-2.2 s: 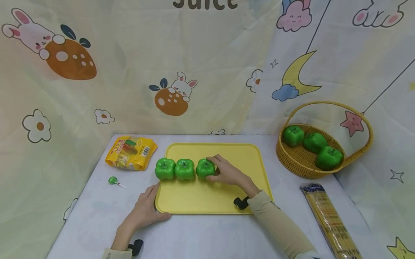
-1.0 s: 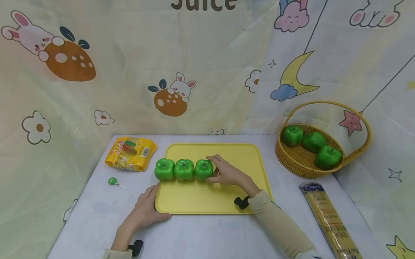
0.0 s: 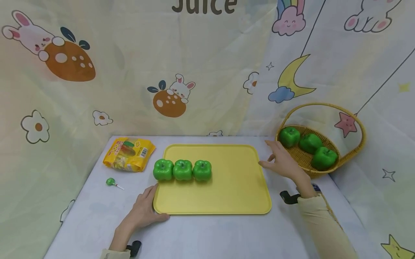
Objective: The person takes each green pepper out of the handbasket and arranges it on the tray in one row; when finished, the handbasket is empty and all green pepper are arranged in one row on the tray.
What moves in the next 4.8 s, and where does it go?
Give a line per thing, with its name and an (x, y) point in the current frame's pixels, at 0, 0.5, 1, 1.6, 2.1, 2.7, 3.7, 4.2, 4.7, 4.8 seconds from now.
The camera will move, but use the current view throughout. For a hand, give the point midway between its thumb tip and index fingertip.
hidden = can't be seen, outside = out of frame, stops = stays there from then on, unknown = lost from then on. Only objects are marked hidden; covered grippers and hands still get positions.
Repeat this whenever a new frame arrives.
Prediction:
green bell pepper: (324, 159) (324, 159) (324, 158) (323, 158) (322, 158) (319, 159) (315, 146) (300, 143) (268, 150) (261, 153)
right hand: (265, 152) (307, 146) (329, 154) (332, 151) (329, 153) (323, 153) (319, 141) (302, 139) (268, 147) (261, 149)

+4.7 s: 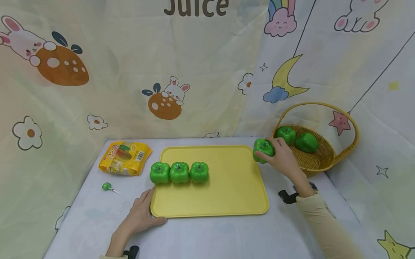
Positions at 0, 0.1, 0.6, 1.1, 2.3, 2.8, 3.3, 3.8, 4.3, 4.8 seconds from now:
green bell pepper: (263, 150) (257, 153) (233, 164) (224, 168) (219, 172) stops
right hand: (264, 146) (257, 149) (231, 162) (222, 167) (219, 173) (218, 173) (221, 174) (235, 165) (268, 151) (286, 139)

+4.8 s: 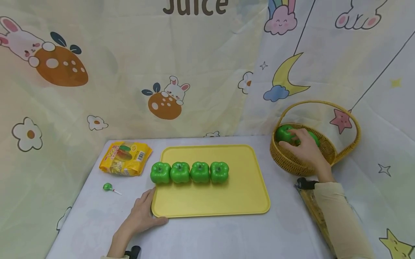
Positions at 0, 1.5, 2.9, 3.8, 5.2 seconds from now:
green bell pepper: (285, 133) (285, 134) (288, 131) (271, 140) (241, 171)
right hand: (287, 138) (288, 127) (290, 127) (274, 139) (242, 169)

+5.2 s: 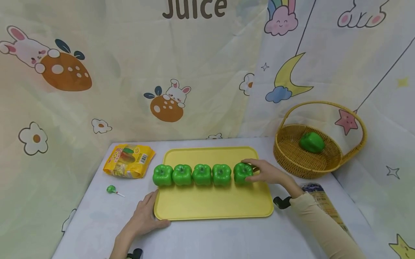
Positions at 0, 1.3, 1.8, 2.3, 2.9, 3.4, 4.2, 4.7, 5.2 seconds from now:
right hand: (244, 172) (243, 169) (259, 149) (286, 128) (309, 120) (315, 122) (314, 132) (310, 137) (312, 141)

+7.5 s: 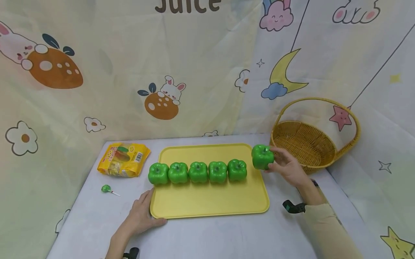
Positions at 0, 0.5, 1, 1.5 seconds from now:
green bell pepper: (263, 157) (261, 163) (259, 167) (257, 168)
right hand: (271, 158) (269, 167) (265, 169) (263, 170)

